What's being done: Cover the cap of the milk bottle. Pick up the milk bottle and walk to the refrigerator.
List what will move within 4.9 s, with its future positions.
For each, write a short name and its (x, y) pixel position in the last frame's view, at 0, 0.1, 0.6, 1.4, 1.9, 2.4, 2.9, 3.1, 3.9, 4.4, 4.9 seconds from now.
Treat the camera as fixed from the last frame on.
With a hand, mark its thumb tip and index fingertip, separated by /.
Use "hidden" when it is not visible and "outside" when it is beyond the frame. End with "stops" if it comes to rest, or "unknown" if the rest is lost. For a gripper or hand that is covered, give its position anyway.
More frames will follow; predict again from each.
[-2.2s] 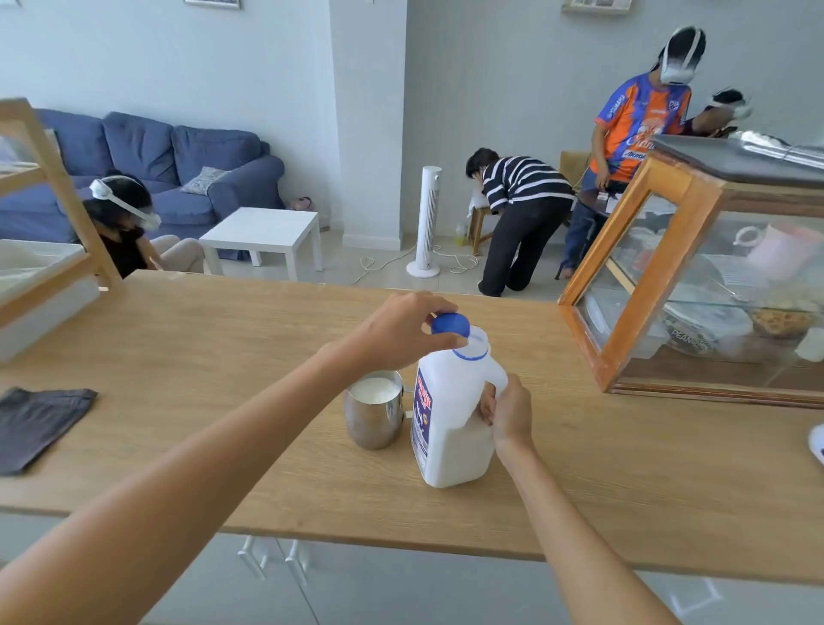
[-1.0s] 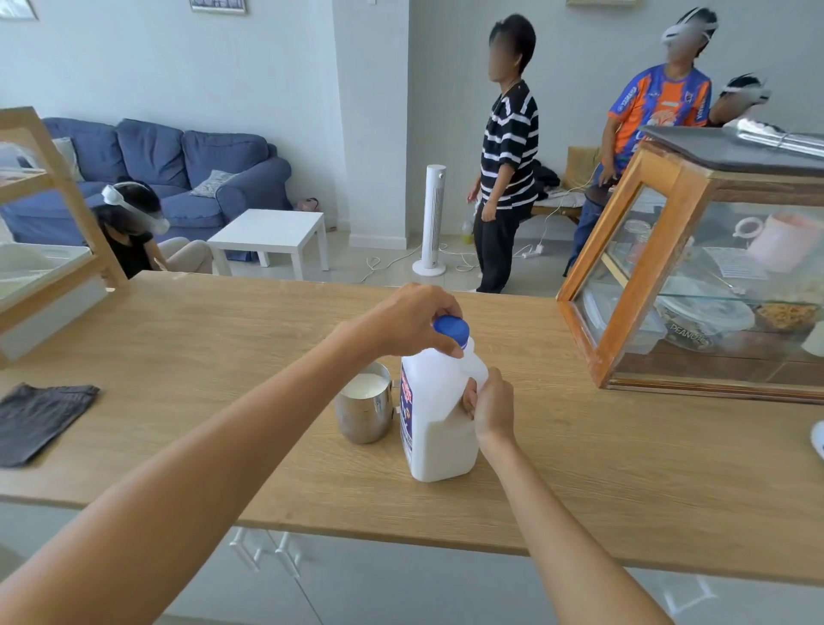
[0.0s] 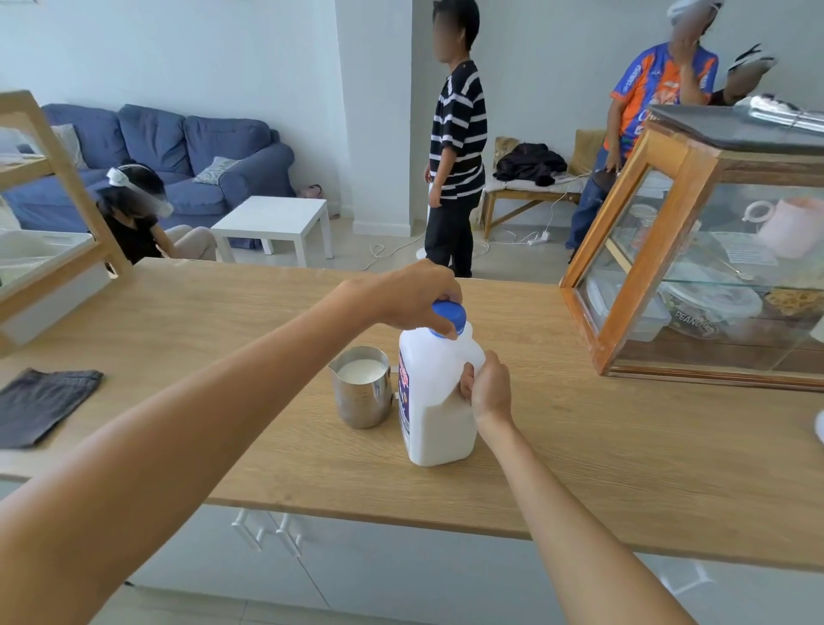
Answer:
blue bottle cap: (448, 316) (449, 314) (447, 321) (213, 374) outside hidden hidden hidden hidden hidden hidden
plastic milk bottle: (439, 393) (440, 392) (436, 395) (254, 476) outside hidden hidden hidden hidden hidden hidden
left hand: (459, 329)/(450, 314) (460, 327)/(456, 307) (391, 352)/(393, 369) (227, 491)/(264, 516) outside unknown
right hand: (481, 366)/(483, 375) (481, 364)/(483, 376) (468, 335)/(475, 361) (248, 386)/(276, 414) outside unknown

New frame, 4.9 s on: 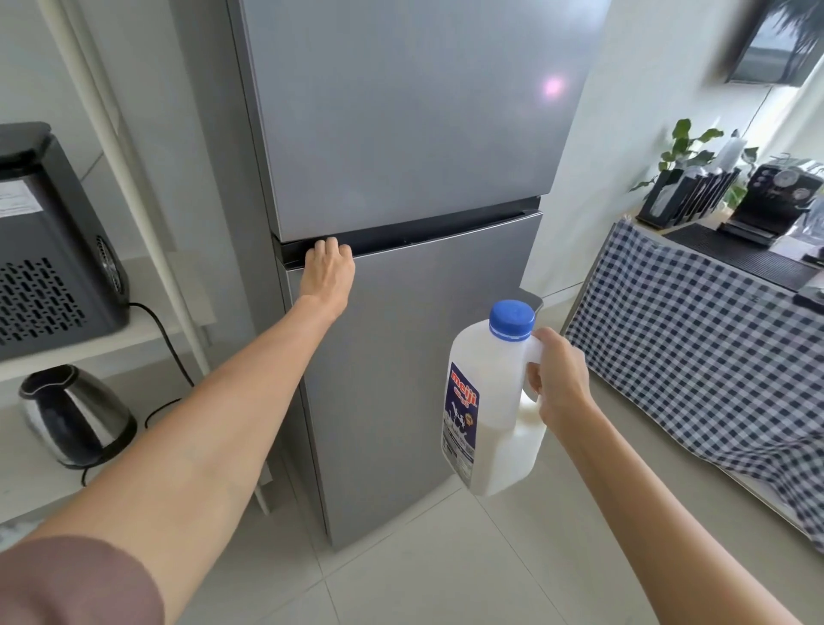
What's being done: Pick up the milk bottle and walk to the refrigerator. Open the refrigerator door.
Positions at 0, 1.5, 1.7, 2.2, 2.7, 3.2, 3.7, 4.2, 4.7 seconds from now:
blue bottle cap: (512, 318) (786, 475) outside outside outside outside (589, 439) (486, 419) (470, 417)
plastic milk bottle: (494, 406) (711, 571) (783, 619) outside outside (770, 556) (542, 507) (469, 466) (461, 447)
gray lower refrigerator door: (412, 374) (506, 437) (530, 439) (579, 420) (589, 405) (588, 384) stops
left hand: (333, 287)/(336, 256) (632, 420)/(630, 372) (728, 442)/(731, 380) outside outside (722, 417)/(703, 374) (496, 479)/(492, 512) (443, 458)/(449, 485) (443, 443)/(446, 458)
right hand: (533, 342)/(548, 352) (813, 524)/outside outside outside outside outside (603, 475)/(613, 490) (503, 436)/(508, 442) (485, 424)/(482, 429)

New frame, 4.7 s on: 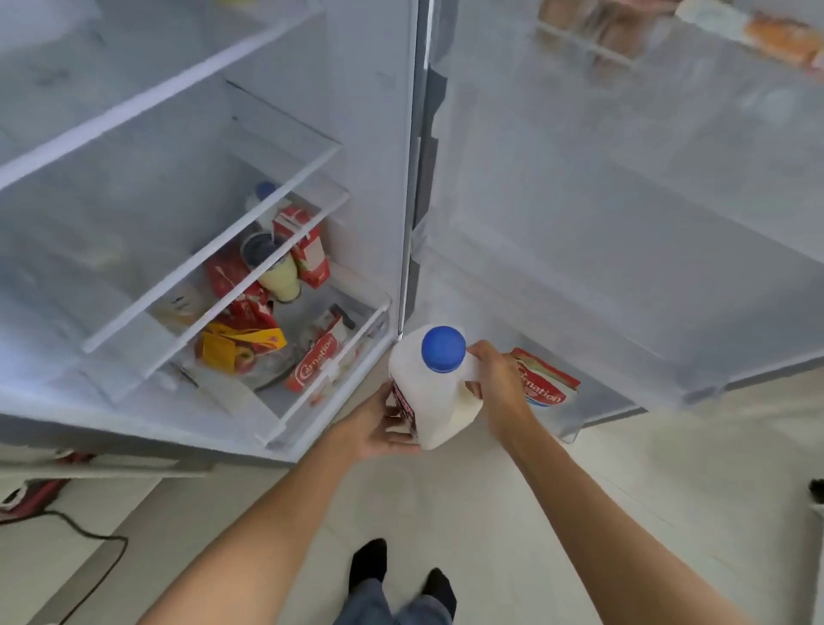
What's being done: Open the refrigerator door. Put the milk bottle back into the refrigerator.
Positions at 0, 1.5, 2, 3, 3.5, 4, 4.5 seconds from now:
blue bottle cap: (443, 348) (463, 306) (466, 308) (469, 311) (469, 311) (469, 311) hidden
plastic milk bottle: (435, 389) (450, 328) (452, 331) (455, 344) (455, 344) (455, 344) hidden
left hand: (402, 381)/(415, 402) (431, 316)/(435, 330) (432, 320)/(434, 334) (370, 391)/(332, 342) outside/(316, 422) outside outside
right hand: (470, 350)/(471, 366) (482, 316)/(476, 316) (478, 316)/(471, 317) (485, 386)/(498, 352) outside unknown

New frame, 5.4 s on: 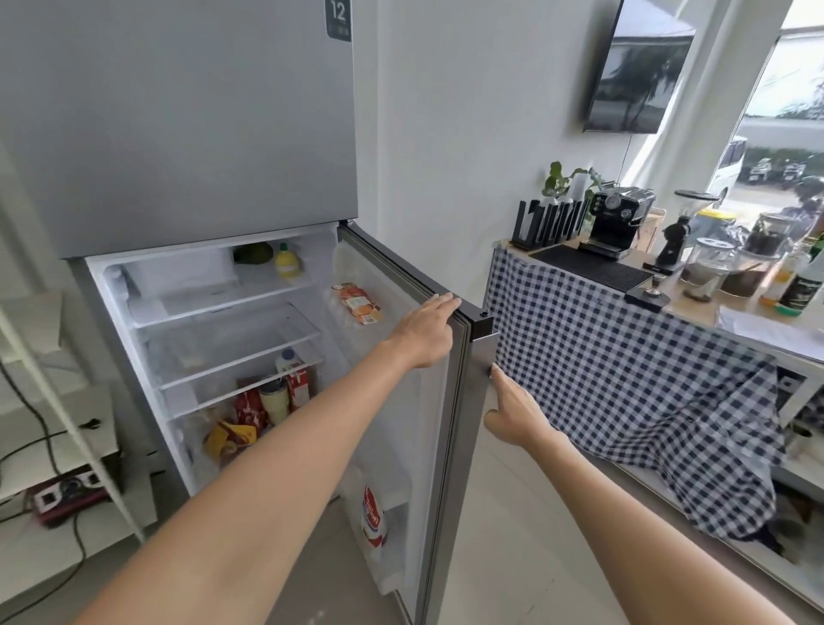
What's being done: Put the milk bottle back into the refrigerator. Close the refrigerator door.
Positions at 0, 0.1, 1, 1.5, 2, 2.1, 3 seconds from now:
gray lower refrigerator door: (412, 432) (404, 435) (296, 418) (256, 394) (240, 377) (237, 377) (214, 381)
left hand: (442, 321)/(455, 294) (428, 317)/(438, 297) (188, 327)/(167, 294) (116, 300)/(85, 265) (117, 302)/(86, 269) (118, 302)/(86, 268) (158, 299)/(135, 275)
right hand: (494, 415)/(492, 368) (485, 413)/(476, 363) (255, 345)/(231, 296) (184, 320)/(168, 273) (162, 314)/(155, 263) (162, 312)/(154, 261) (242, 298)/(268, 279)

